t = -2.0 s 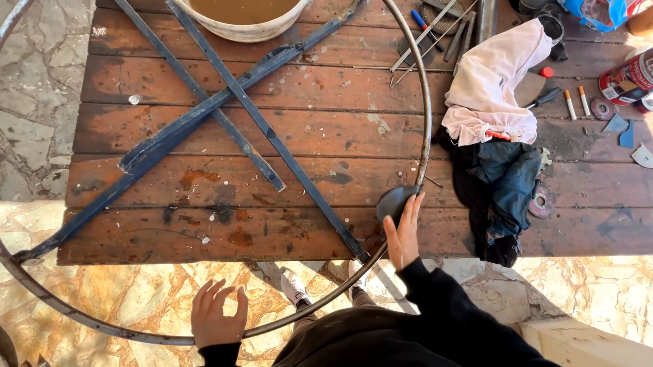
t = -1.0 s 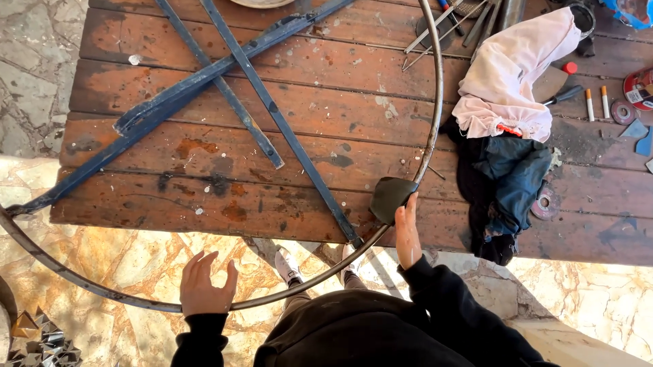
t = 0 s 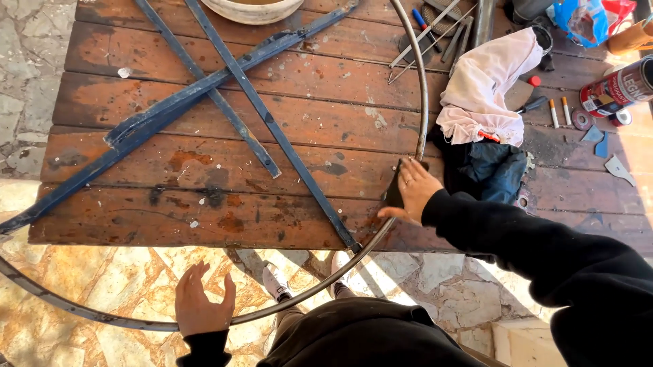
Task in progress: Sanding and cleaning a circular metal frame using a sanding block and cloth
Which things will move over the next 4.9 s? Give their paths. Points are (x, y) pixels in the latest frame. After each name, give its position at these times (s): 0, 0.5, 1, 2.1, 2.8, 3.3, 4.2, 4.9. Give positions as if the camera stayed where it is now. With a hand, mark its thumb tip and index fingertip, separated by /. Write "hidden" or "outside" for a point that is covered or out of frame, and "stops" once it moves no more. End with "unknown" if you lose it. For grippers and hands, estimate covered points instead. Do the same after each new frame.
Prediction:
dark sanding pad: (401, 185) (403, 179) (404, 179) (420, 146) (415, 160) (409, 188) (412, 144) (392, 202)
left hand: (226, 277)/(204, 264) (225, 277)/(205, 265) (222, 274)/(202, 265) (220, 273)/(204, 270) (218, 274)/(200, 270) (219, 274)/(203, 270) (213, 271)/(195, 270) (220, 274)/(200, 274)
right hand: (380, 218)/(401, 170) (390, 213)/(402, 165) (396, 216)/(402, 164) (441, 133)/(416, 127) (435, 147)/(418, 144) (406, 192)/(409, 173) (389, 166)/(409, 136) (368, 233)/(390, 190)

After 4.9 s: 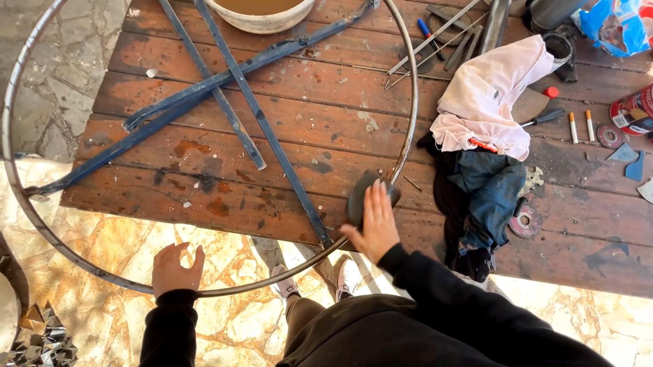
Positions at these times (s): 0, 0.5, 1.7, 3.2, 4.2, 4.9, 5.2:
dark sanding pad: (368, 199) (398, 163) (369, 221) (306, 266) (284, 275) (308, 250) (307, 247)
left hand: (200, 248)/(185, 247) (201, 249)/(185, 247) (202, 249)/(187, 246) (204, 249)/(191, 247) stops
right hand: (341, 227)/(368, 187) (437, 154)/(404, 153) (406, 187)/(367, 201) (289, 324)/(303, 255) (262, 305)/(299, 259) (285, 257)/(326, 239) (283, 262)/(321, 235)

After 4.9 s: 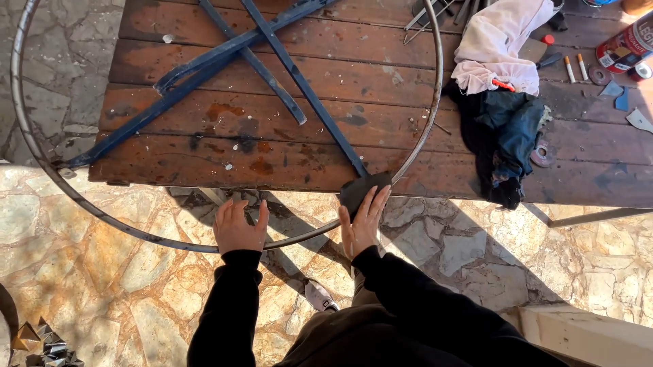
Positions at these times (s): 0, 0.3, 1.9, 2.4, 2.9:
dark sanding pad: (362, 193) (361, 190) (423, 102) (415, 114) (421, 94)
right hand: (342, 202)/(377, 181) (341, 207)/(372, 177) (406, 120)/(424, 95) (401, 124)/(420, 100) (403, 109)/(428, 83)

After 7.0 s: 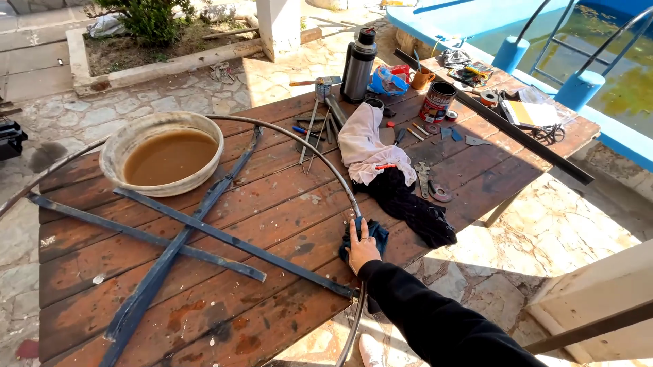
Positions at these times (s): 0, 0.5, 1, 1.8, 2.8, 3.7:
dark blue cloth: (365, 241) (371, 240) (363, 240) (360, 288) (339, 362) outside
right hand: (345, 249)/(353, 221) (354, 239)/(362, 213) (354, 223)/(363, 200) (357, 292)/(360, 272) outside outside

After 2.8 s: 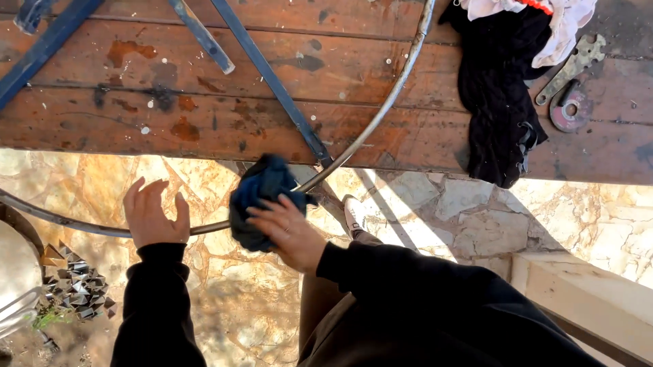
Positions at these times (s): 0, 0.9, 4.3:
dark blue cloth: (265, 202) (330, 290) (499, 92)
left hand: (178, 196)/(168, 183) (315, 292)/(313, 293) (460, 147)/(438, 109)
right hand: (266, 253)/(248, 220) (331, 284)/(321, 274) (612, 262)/(615, 263)

